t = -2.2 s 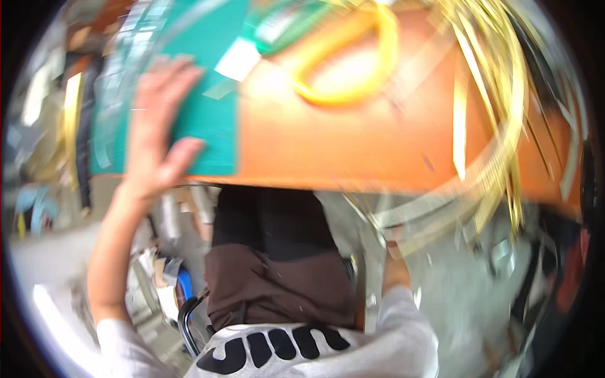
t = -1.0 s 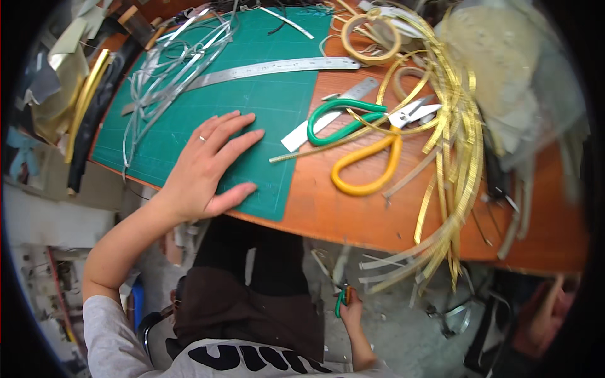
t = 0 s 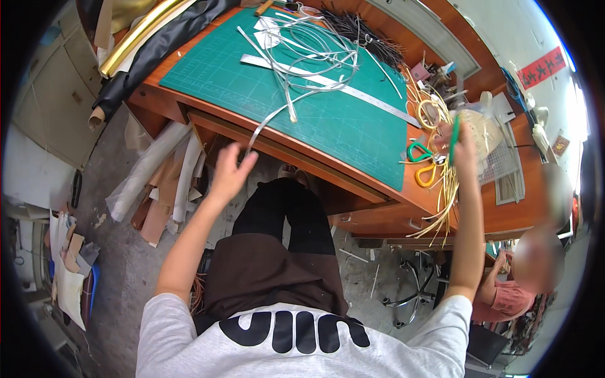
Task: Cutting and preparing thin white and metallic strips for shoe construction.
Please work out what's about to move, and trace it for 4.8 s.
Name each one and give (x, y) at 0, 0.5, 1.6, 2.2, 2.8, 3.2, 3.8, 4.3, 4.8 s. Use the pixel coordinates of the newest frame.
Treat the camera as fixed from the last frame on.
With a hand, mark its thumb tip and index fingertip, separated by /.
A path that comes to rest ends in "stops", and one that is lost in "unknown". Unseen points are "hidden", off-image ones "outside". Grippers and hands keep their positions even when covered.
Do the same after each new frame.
scissors with green and yellow handles: (456, 135) (438, 51) (405, 261) (368, 243) (357, 266) (368, 264) (404, 247) (364, 257) (338, 286)
long silver strip: (279, 111) (338, 173) (317, 191) (321, 234) (306, 217) (298, 204) (360, 151) (319, 215) (312, 218)
left hand: (253, 155)/(250, 153) (303, 240)/(306, 245) unknown
right hand: (449, 127)/(445, 129) (423, 49)/(417, 52) (377, 269)/(387, 260) (344, 253)/(346, 253) (339, 285)/(342, 281) (347, 275)/(352, 274) (374, 244)/(381, 246) (336, 265)/(346, 261) (342, 301)/(321, 287)

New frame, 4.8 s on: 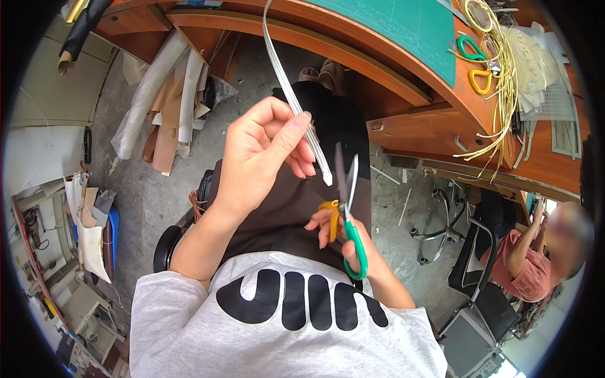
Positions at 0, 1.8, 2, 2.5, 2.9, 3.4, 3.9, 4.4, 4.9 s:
scissors with green and yellow handles: (344, 215) (342, 227) (343, 227) stops
long silver strip: (294, 104) (304, 124) (305, 124) (315, 129) (317, 121) (325, 129) (323, 119) stops
left hand: (305, 120)/(302, 133) (310, 119)/(311, 134) (312, 124)/(312, 138) (324, 137)/(326, 151) (318, 122)/(323, 135) (327, 131)/(336, 139) (322, 117)/(328, 128) (326, 131)/(331, 138) (324, 124)/(327, 133)
right hand: (346, 242)/(322, 213) (325, 263)/(343, 235) (323, 262)/(345, 234) (325, 257)/(346, 235) (327, 259)/(344, 235) (327, 257)/(346, 235) (332, 261)/(345, 235) (327, 257)/(345, 236) (325, 257)/(346, 236)

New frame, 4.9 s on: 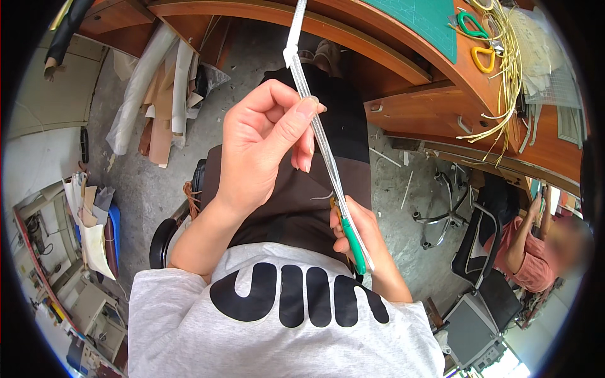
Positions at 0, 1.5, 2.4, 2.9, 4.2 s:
long silver strip: (308, 104) (321, 115) (321, 115) (329, 130) (322, 128)
left hand: (307, 106)/(313, 115) (312, 120)/(327, 125) (311, 101)/(333, 108) (328, 151)/(342, 147) (312, 133)/(325, 142)
right hand: (319, 250)/(342, 226) (317, 248)/(346, 226) (318, 249)/(346, 225) (351, 252)/(343, 237) (325, 251)/(351, 227)

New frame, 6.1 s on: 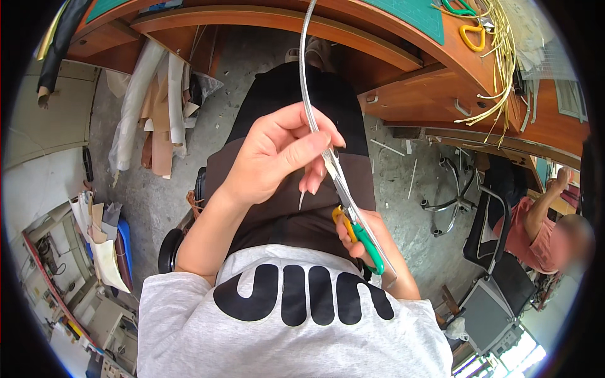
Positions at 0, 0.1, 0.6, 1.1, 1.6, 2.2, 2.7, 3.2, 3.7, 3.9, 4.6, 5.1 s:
scissors with green and yellow handles: (351, 216) (353, 216) (357, 217) (352, 219) (350, 225) (350, 226) (356, 222) (357, 227) (360, 221) (357, 220) stops
long silver strip: (315, 130) (315, 123) (317, 121) (324, 138) (314, 148) (317, 141) (319, 127) (315, 138) (316, 115) (321, 124) (310, 112) (317, 120)
left hand: (325, 139)/(328, 150) (325, 124)/(330, 138) (325, 130)/(339, 139) (326, 159)/(335, 160) (326, 178)/(335, 167) (324, 174)/(334, 162) (324, 129)/(325, 146) (322, 156)/(330, 152) (321, 115)/(322, 124) (329, 127)/(322, 137) (309, 108)/(322, 119) (319, 122)/(320, 137)
right hand: (346, 253)/(346, 237) (342, 254)/(350, 232) (336, 257)/(356, 228) (361, 241)/(347, 238) (358, 256)/(345, 241) (339, 266)/(348, 241) (357, 258)/(351, 234) (354, 269)/(359, 243) (368, 263)/(353, 234) (350, 256)/(354, 231) (354, 260)/(357, 234) (343, 260)/(351, 234)

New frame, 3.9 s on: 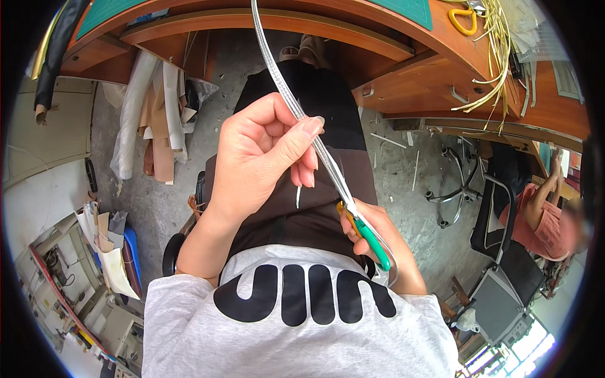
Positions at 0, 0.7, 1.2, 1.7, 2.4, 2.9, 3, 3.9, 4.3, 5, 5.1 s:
long silver strip: (304, 123) (292, 111) (300, 119) (289, 108) (298, 117) (293, 114) (292, 113) (294, 115) (302, 120) (289, 115) (289, 115)
left hand: (312, 125)/(307, 135) (290, 108)/(305, 118) (301, 121)/(305, 136) (275, 103)/(294, 109) (291, 123)/(297, 125) (293, 115)/(301, 126) (293, 115)/(301, 126) (289, 120)/(297, 125) (298, 128)/(304, 132) (284, 119)/(289, 125) (284, 120)/(288, 127)
right hand: (347, 253)/(352, 228) (351, 258)/(355, 231) (340, 258)/(349, 231) (346, 255)/(352, 232) (331, 253)/(351, 228) (348, 256)/(347, 224) (347, 254)/(346, 222) (335, 251)/(351, 225) (331, 248)/(351, 224) (334, 253)/(348, 225) (332, 254)/(348, 227)

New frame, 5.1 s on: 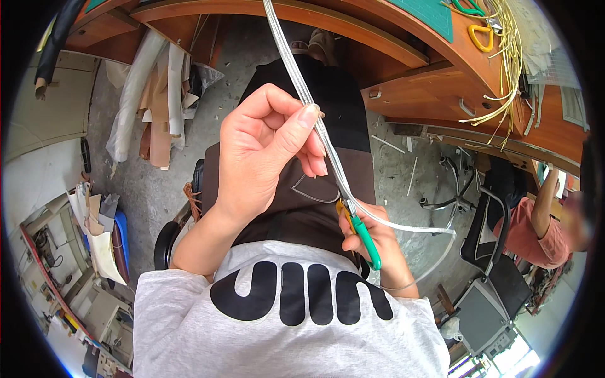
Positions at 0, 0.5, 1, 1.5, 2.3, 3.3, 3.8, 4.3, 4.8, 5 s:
long silver strip: (311, 109) (312, 105) (317, 117) (307, 108) (305, 108) (308, 113) (304, 108) (299, 112) (308, 114) (312, 120)
left hand: (306, 113)/(307, 121) (301, 103)/(317, 108) (312, 118)/(318, 126) (307, 112)/(312, 117) (297, 108)/(307, 115) (299, 118)/(307, 120) (295, 103)/(307, 107) (284, 99)/(298, 99) (304, 119)/(314, 120) (302, 116)/(315, 119)

